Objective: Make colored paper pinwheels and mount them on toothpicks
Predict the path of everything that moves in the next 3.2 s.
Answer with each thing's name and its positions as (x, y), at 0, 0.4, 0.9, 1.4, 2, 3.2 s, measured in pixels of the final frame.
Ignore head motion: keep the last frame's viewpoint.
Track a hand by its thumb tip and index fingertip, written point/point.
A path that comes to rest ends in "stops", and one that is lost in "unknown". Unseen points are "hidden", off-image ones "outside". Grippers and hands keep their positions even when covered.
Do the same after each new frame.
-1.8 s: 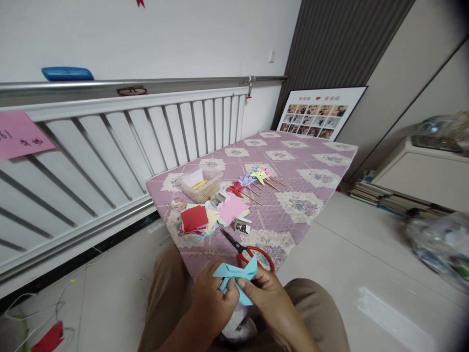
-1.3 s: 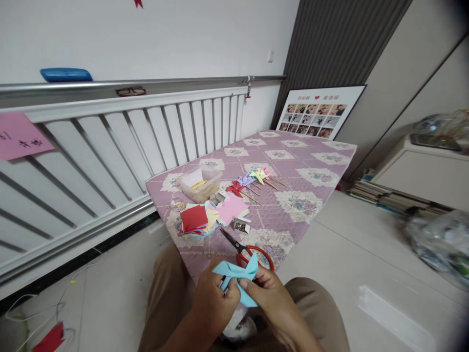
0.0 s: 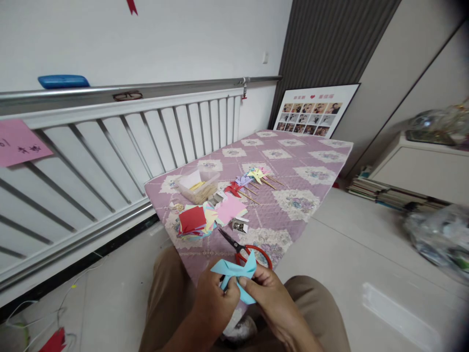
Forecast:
light blue paper pinwheel: (237, 276) (239, 276) (238, 276) (236, 276) (230, 277) (221, 269)
left hand: (229, 280)/(233, 283) (232, 277)/(238, 281) (233, 278)/(238, 280) (232, 279)/(235, 279) (229, 279)/(231, 279) (221, 269)/(221, 267)
right hand: (237, 276)/(233, 270) (239, 274)/(235, 267) (238, 275)/(236, 275) (233, 276)/(235, 279) (230, 279)/(231, 282) (220, 279)/(221, 281)

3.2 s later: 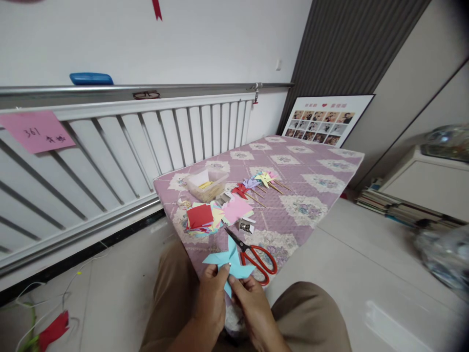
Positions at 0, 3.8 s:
light blue paper pinwheel: (229, 264) (234, 233)
left hand: (230, 263)/(230, 262) (234, 233)/(233, 234)
right hand: (228, 273)/(228, 276) (268, 222)/(267, 226)

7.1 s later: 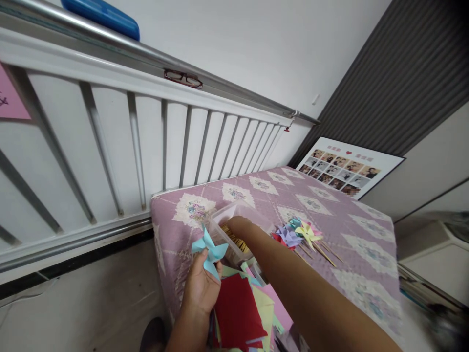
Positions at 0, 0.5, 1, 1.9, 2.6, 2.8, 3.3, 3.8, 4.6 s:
light blue paper pinwheel: (210, 252) (234, 277) (272, 317) outside outside outside outside outside outside
wooden toothpick: hidden (226, 213) outside hidden outside outside outside outside outside

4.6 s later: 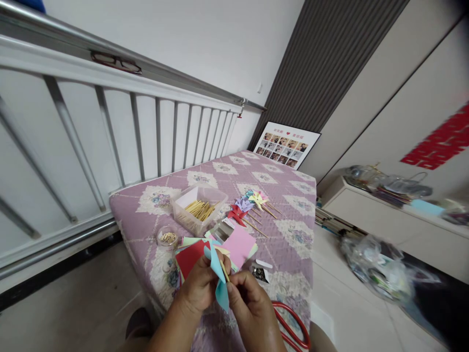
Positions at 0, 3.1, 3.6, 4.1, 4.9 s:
light blue paper pinwheel: (218, 275) (258, 206) stops
wooden toothpick: (228, 280) (268, 216) stops
right hand: (226, 283)/(228, 294) (274, 217)/(270, 220) (281, 218)/(275, 217) (290, 240)/(283, 239) (281, 247)/(274, 245)

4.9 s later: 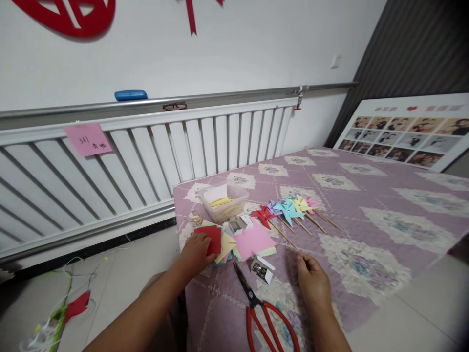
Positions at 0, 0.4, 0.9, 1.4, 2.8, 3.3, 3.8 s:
red paper square: (210, 239) (210, 239) (210, 239) (210, 238) (222, 308) outside outside
left hand: (214, 255)/(212, 245) (215, 253)/(212, 246) (213, 253)/(213, 245) (213, 252)/(213, 246) (212, 301)/(214, 292) unknown
right hand: (297, 257)/(294, 255) (296, 257)/(293, 255) (296, 257)/(292, 255) (294, 256)/(291, 254) (301, 309)/(300, 301) outside outside/(221, 351)

